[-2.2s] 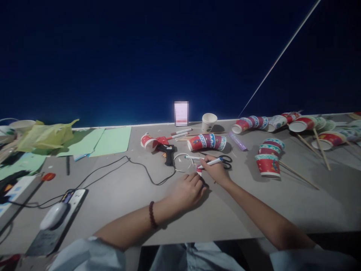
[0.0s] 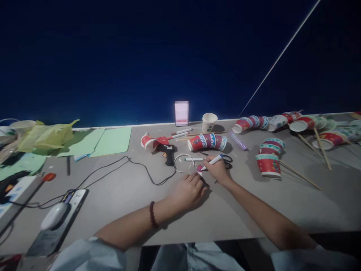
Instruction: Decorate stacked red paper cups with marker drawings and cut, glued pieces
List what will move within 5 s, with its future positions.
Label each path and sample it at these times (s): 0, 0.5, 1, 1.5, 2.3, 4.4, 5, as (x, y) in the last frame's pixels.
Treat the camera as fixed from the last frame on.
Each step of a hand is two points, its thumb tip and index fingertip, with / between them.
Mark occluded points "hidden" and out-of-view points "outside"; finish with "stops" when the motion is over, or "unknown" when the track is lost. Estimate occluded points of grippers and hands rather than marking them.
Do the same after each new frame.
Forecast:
right hand: (204, 159)/(209, 167) (204, 158)/(208, 166) (206, 158)/(211, 165) (207, 158)/(212, 166) (208, 155)/(211, 164) (205, 157)/(202, 164) (208, 157)/(212, 166)

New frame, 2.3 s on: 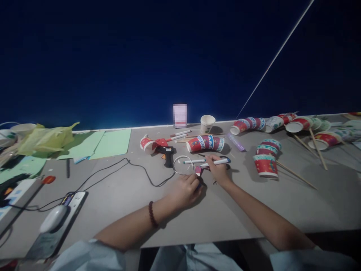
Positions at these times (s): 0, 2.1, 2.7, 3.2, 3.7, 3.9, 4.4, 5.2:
white marker with blue cap: (215, 163) (212, 165) (216, 166) (210, 172) (209, 176) (209, 175) (207, 158) (198, 163)
cut red cup piece: (147, 144) (147, 144) (147, 144) (147, 144) (147, 144) (147, 144) (147, 144) (150, 128)
right hand: (206, 156)/(209, 165) (203, 158)/(201, 165) (207, 158)/(210, 168) (204, 164)/(205, 173) (203, 172)/(202, 180) (204, 170)/(201, 179) (205, 164)/(206, 158) (202, 165)/(198, 162)

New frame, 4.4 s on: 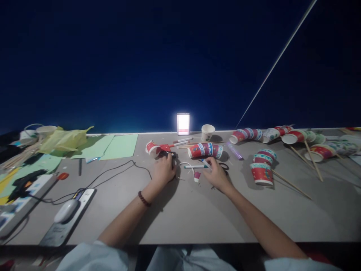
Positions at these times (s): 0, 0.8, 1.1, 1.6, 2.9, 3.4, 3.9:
white marker with blue cap: (206, 163) (198, 167) (191, 165) (179, 158) hidden hidden (186, 157)
black hot glue gun: (169, 156) (167, 155) (169, 157) (162, 157) (145, 148) (147, 147) (156, 149)
cut red cup piece: (152, 148) (156, 134) (166, 135) (173, 138) stops
left hand: (175, 164)/(171, 156) (167, 167)/(167, 160) (168, 169)/(171, 163) (164, 167)/(162, 163) (139, 156)/(143, 155) (140, 157)/(143, 157) (151, 160)/(151, 164)
right hand: (205, 169)/(205, 163) (202, 170)/(198, 167) (196, 166)/(193, 165) (182, 158)/(181, 157) (179, 159)/(173, 157) (180, 159)/(175, 155) (166, 172)/(161, 167)

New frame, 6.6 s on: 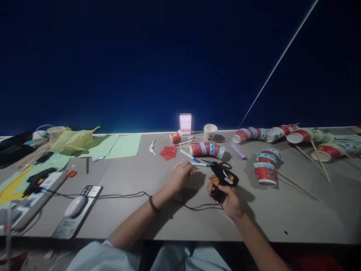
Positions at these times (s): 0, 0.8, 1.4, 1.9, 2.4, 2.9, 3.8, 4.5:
small red paper piece: (193, 171) (179, 166) (183, 165) (184, 166) (183, 166) (184, 166) (183, 166) (174, 158)
black hot glue gun: (223, 177) (206, 176) (204, 172) (202, 173) (202, 173) (202, 173) (202, 174) (203, 167)
left hand: (193, 170)/(195, 171) (185, 166)/(181, 166) (182, 164)/(184, 164) (185, 165)/(185, 168) (185, 165)/(185, 169) (185, 165)/(185, 168) (183, 164)/(183, 167) (174, 158)/(174, 160)
right hand: (219, 185)/(211, 179) (198, 183)/(195, 178) (198, 178)/(196, 179) (197, 178)/(197, 182) (198, 178)/(199, 185) (198, 178)/(198, 185) (198, 178)/(198, 185) (199, 172)/(196, 176)

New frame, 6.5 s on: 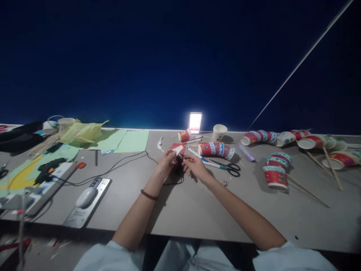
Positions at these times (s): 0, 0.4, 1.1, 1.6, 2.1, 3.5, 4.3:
small red paper piece: (178, 150) (185, 162) (217, 161) (248, 155) (248, 149) (214, 140) (213, 141)
stack of red paper cups: (217, 150) (217, 150) (217, 150) (218, 150) (211, 146) (198, 142) (199, 144)
left hand: (178, 151)/(174, 152) (184, 163)/(185, 160) (201, 163)/(197, 164) (224, 157)/(229, 142) (224, 151)/(230, 138) (205, 152)/(209, 130) (206, 153)/(210, 132)
right hand: (183, 161)/(182, 158) (186, 164)/(181, 158) (221, 161)/(220, 160) (250, 154)/(251, 154) (250, 151)/(250, 150) (218, 141)/(214, 138) (219, 142)/(212, 140)

